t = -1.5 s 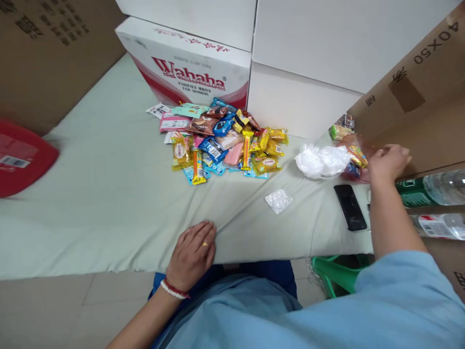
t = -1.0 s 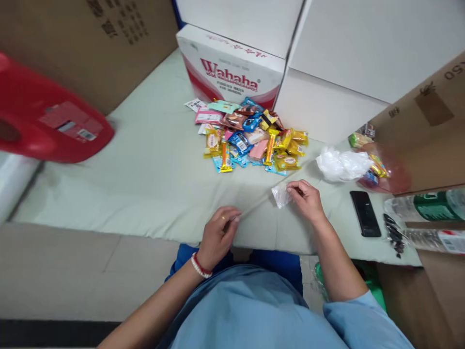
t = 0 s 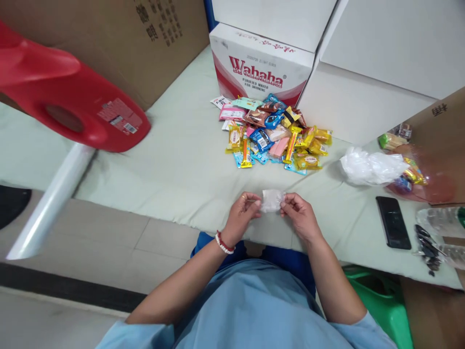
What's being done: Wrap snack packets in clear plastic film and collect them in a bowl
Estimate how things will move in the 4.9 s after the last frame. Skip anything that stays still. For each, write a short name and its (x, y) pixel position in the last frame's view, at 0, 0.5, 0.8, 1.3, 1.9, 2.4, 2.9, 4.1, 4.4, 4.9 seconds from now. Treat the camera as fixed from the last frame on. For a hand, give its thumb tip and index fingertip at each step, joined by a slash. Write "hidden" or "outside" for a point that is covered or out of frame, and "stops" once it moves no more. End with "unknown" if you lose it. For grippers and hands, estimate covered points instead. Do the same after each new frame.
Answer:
clear plastic film sheet: (272, 201) (273, 203) (269, 200) (263, 204) (269, 218) (273, 225) (275, 208) (254, 212) (245, 205) (258, 208)
left hand: (262, 201)/(260, 202) (266, 201)/(260, 202) (258, 196)/(253, 200) (248, 192)/(244, 199) (250, 192)/(249, 203) (263, 203)/(261, 205) (236, 187)/(231, 189) (230, 187)/(223, 189) (221, 175)/(219, 168) (248, 209)/(250, 191)
right hand: (280, 202)/(281, 201) (284, 205)/(285, 204) (296, 203)/(294, 201) (277, 207)/(278, 208) (285, 198)/(285, 201) (284, 198)/(285, 203) (318, 192)/(319, 194) (297, 190)/(301, 194) (287, 182)/(293, 185) (284, 206)/(279, 195)

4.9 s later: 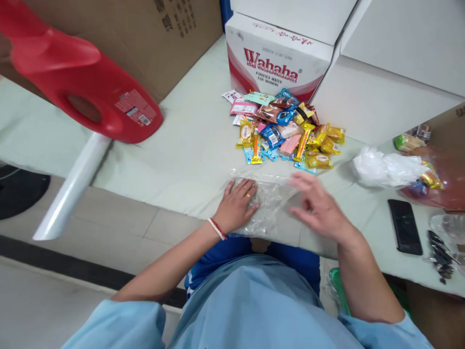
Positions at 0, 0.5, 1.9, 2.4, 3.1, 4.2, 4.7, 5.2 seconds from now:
clear plastic film sheet: (267, 205) (280, 203) (269, 201) stops
long yellow snack bar: (303, 142) (303, 142) (307, 134) (260, 138) (267, 188) (272, 198) stops
long yellow snack bar: (256, 148) (256, 148) (256, 148) (253, 139) (265, 194) (274, 206) (274, 210) (274, 210)
left hand: (256, 205)/(259, 188) (257, 216)/(259, 188) (259, 194)/(260, 178) (259, 194)/(261, 178) (249, 199)/(254, 177) (253, 215)/(255, 179) (253, 218)/(254, 180) unknown
right hand: (294, 204)/(289, 193) (326, 225)/(317, 225) (293, 147)/(300, 141) (262, 154)/(265, 149) (278, 200)/(273, 188) (279, 211)/(275, 197) (286, 186)/(288, 171) (319, 147)/(317, 141)

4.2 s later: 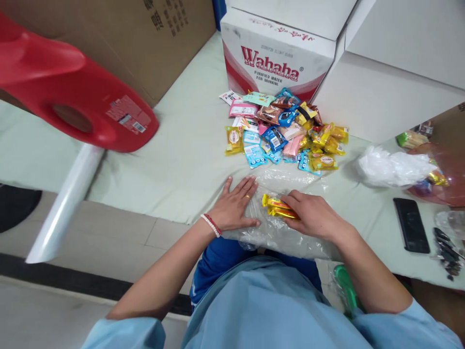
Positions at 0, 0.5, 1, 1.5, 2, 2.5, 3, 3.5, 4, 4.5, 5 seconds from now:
clear plastic film sheet: (280, 212) (280, 212) (280, 212) (280, 212) (280, 212) (276, 205) (274, 197) (288, 204) (286, 206) (277, 201) (277, 199)
long yellow snack bar: (280, 212) (281, 217) (281, 217) (281, 217) (281, 217) (281, 217) (272, 215) (270, 214) (271, 213) (269, 212) (274, 214)
long yellow snack bar: (325, 135) (325, 135) (324, 138) (275, 209) (281, 210) (281, 210) (270, 209) (269, 208) (270, 208) stops
right hand: (285, 217)/(280, 202) (293, 191)/(293, 175) (326, 151)/(324, 144) (294, 217)/(289, 216) (301, 235)/(296, 225) (296, 201)/(292, 204) (288, 211)/(279, 209) (279, 211)/(273, 208) (279, 212)/(273, 205) (277, 212)/(268, 196) (277, 209)/(269, 195)

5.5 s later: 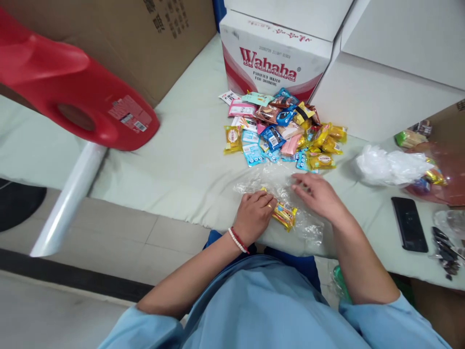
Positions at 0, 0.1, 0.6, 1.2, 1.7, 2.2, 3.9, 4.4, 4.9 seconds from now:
clear plastic film sheet: (282, 206) (283, 205) (282, 213) (267, 202) (272, 198) (284, 209) (381, 190) (408, 183) (432, 177)
long yellow snack bar: (283, 210) (283, 210) (282, 215) (266, 198) (270, 193) (279, 202) (375, 188) hidden hidden
long yellow snack bar: (281, 220) (281, 220) (281, 222) (262, 207) (267, 196) (277, 211) (360, 197) hidden hidden
long yellow snack bar: (283, 215) (283, 215) (281, 218) (264, 202) (269, 194) (278, 207) (369, 193) hidden hidden
left hand: (275, 207)/(278, 202) (275, 208)/(277, 202) (273, 207)/(277, 205) (256, 186)/(246, 174) (272, 206)/(276, 203) (272, 212)/(278, 201) (286, 225)/(301, 220) (257, 219)/(269, 213) (256, 220)/(269, 213)
right hand: (291, 188)/(288, 180) (294, 183)/(297, 172) (284, 206)/(280, 207) (266, 222)/(258, 208) (273, 218)/(264, 218) (312, 215)/(312, 211) (390, 202)/(387, 196) unknown

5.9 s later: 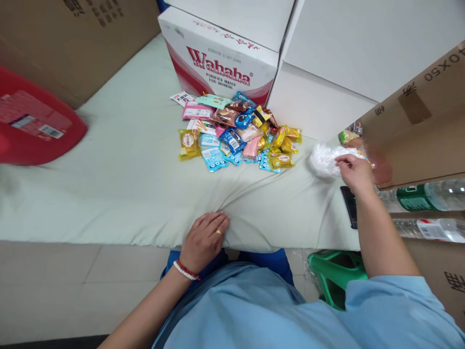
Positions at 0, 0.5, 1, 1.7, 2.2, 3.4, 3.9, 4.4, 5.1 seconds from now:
clear plastic film sheet: hidden hidden (299, 190) (249, 210) (233, 207) (240, 211) (251, 208) (264, 205) (233, 207)
folded plastic film sheet: hidden hidden (266, 192) (262, 179) stops
left hand: (220, 228)/(233, 220) (222, 227)/(232, 220) (261, 189)/(259, 192) (253, 213)/(245, 220) (216, 213)/(212, 223) (211, 213)/(206, 213) (221, 213)/(229, 213) (251, 215)/(250, 219) (190, 194)/(187, 196)

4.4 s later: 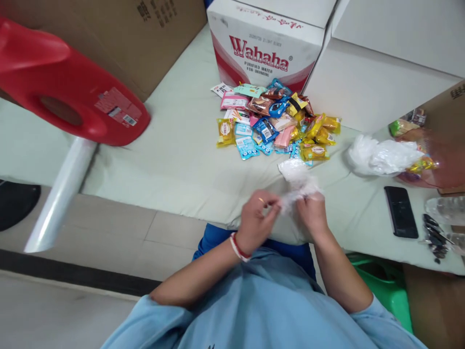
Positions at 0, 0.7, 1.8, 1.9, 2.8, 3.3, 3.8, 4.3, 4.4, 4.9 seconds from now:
clear plastic film sheet: (298, 194) (265, 194) (260, 189) (262, 190) (259, 195) (255, 192) (256, 198) stops
dark blue snack packet: (265, 130) (265, 130) (265, 130) (265, 130) (265, 130) (265, 130) (261, 128) (258, 178) (261, 184) (266, 184)
left hand: (284, 203)/(282, 206) (227, 177)/(224, 179) (245, 193)/(237, 194) (248, 196)/(241, 198) (248, 182)/(248, 167) (247, 192)/(256, 184) (250, 194)/(244, 173) (248, 192)/(244, 173) (241, 190)/(241, 172) (231, 189)/(231, 171)

